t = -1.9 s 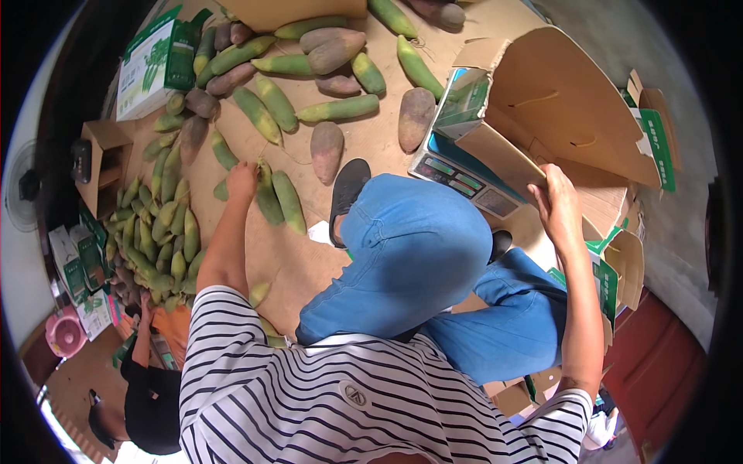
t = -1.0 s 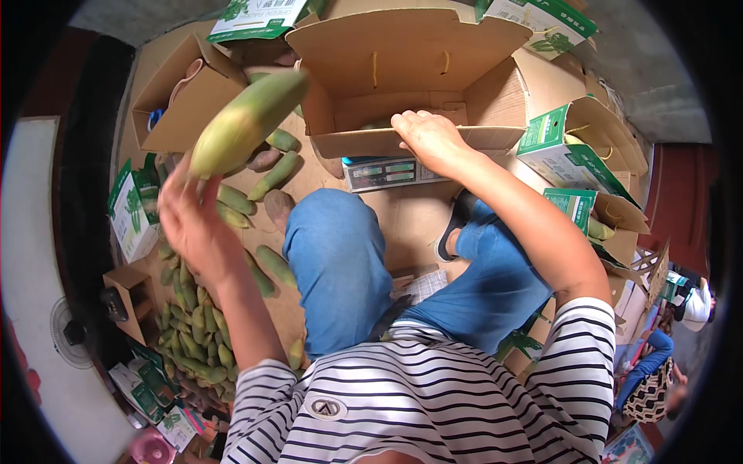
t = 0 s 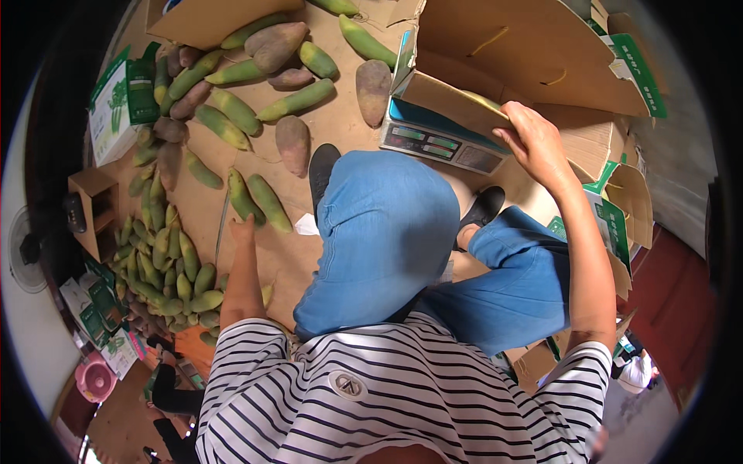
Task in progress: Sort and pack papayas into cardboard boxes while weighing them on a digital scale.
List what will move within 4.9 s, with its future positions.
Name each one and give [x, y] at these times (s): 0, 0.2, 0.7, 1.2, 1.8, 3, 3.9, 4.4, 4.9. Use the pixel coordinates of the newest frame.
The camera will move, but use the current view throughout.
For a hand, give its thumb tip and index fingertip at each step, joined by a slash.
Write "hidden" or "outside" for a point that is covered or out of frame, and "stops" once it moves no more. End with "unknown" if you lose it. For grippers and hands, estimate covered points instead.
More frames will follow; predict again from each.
green papaya with yellow tip: [244, 197] [248, 192] [267, 176] [437, 32] [542, 94] [465, 72] stops
long curved green papaya: [269, 203] [269, 203] [269, 203] [269, 203] hidden [258, 137] [505, 86] stops
plump purple-brown papaya: [293, 145] [293, 145] [293, 145] [293, 145] [293, 145] [293, 145] [293, 145] [298, 139] [350, 55]
left hand: [254, 213]/[240, 218] [261, 205]/[252, 213] [272, 188]/[279, 190] [391, 101]/[368, 34] [538, 84]/[546, 40] [276, 175]/[279, 179] [288, 144]/[261, 138] [300, 142]/[302, 150] [353, 105]/[341, 66]
right hand: [501, 132]/[507, 115] [503, 130]/[509, 114] [491, 125]/[498, 110] [487, 128]/[492, 112] [494, 127]/[493, 105] [499, 122]/[508, 108] stops

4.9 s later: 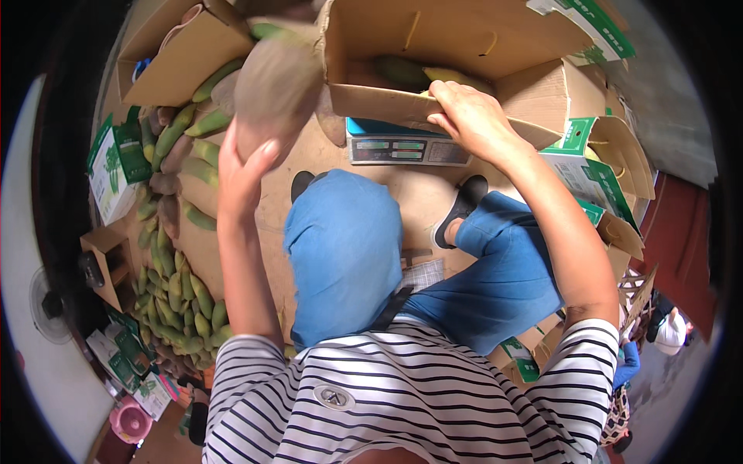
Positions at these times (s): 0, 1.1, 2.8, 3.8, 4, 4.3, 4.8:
plump purple-brown papaya: [276, 93] [430, 61] stops
green papaya with yellow end: [202, 172] [202, 172] [202, 172] [202, 172] [204, 174] [230, 188] [245, 197]
left hand: [278, 140]/[271, 106] [303, 129]/[288, 129] [248, 77]/[246, 61] [247, 190]/[250, 192] [246, 189]/[250, 191] [273, 213]/[276, 220] [266, 196]/[268, 202]
right hand: [437, 117]/[441, 96] [440, 120]/[447, 101] [433, 113]/[439, 93] [450, 116]/[455, 95] [451, 117]/[457, 96] [449, 115]/[455, 94] [437, 119]/[448, 94]

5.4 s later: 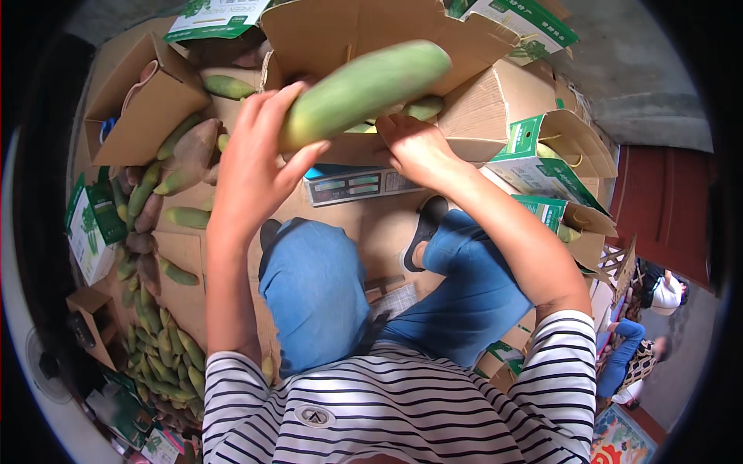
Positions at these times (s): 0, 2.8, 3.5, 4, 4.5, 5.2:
green papaya with yellow end: [362, 90] [422, 90] stops
long slender green papaya: [232, 190] [232, 190] [239, 188] [265, 215] [143, 181] [372, 112]

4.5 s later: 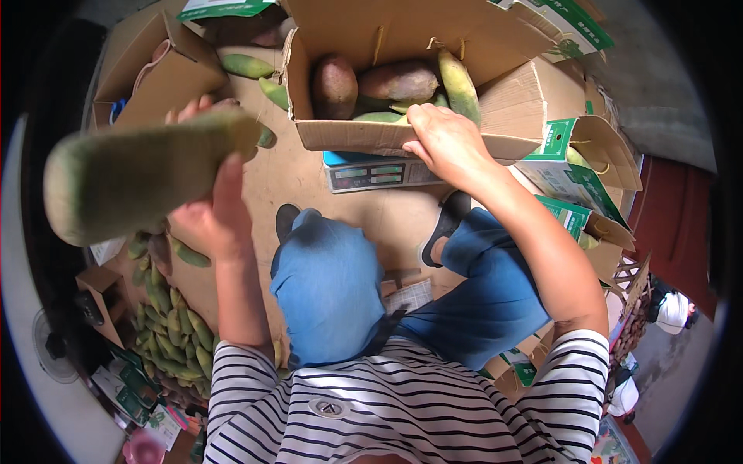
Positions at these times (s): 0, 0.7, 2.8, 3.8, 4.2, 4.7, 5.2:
green papaya with yellow end: [459, 87] [459, 87] [459, 87] [459, 87] [459, 87] [459, 85] [447, 76]
long slender green papaya: [149, 174] [399, 100] [399, 100] [399, 100] [399, 100] [403, 96] hidden
short green papaya: [203, 201] [203, 201] [238, 225] [225, 169] [231, 185] hidden hidden
large open cardboard box: [412, 79] [412, 79] [393, 90] [403, 77] [405, 74] [399, 68] [412, 55]
left hand: [246, 149]/[199, 112] [270, 199]/[262, 192] [243, 243]/[249, 238] [237, 173]/[223, 169] [223, 195]/[201, 180] [409, 208]/[425, 147] [461, 151]/[468, 116]
right hand: [411, 143]/[423, 125] [414, 143]/[426, 121] [431, 142]/[435, 118] [433, 136]/[440, 118] [436, 139]/[445, 121] [420, 137]/[424, 118] [391, 120]/[385, 104]

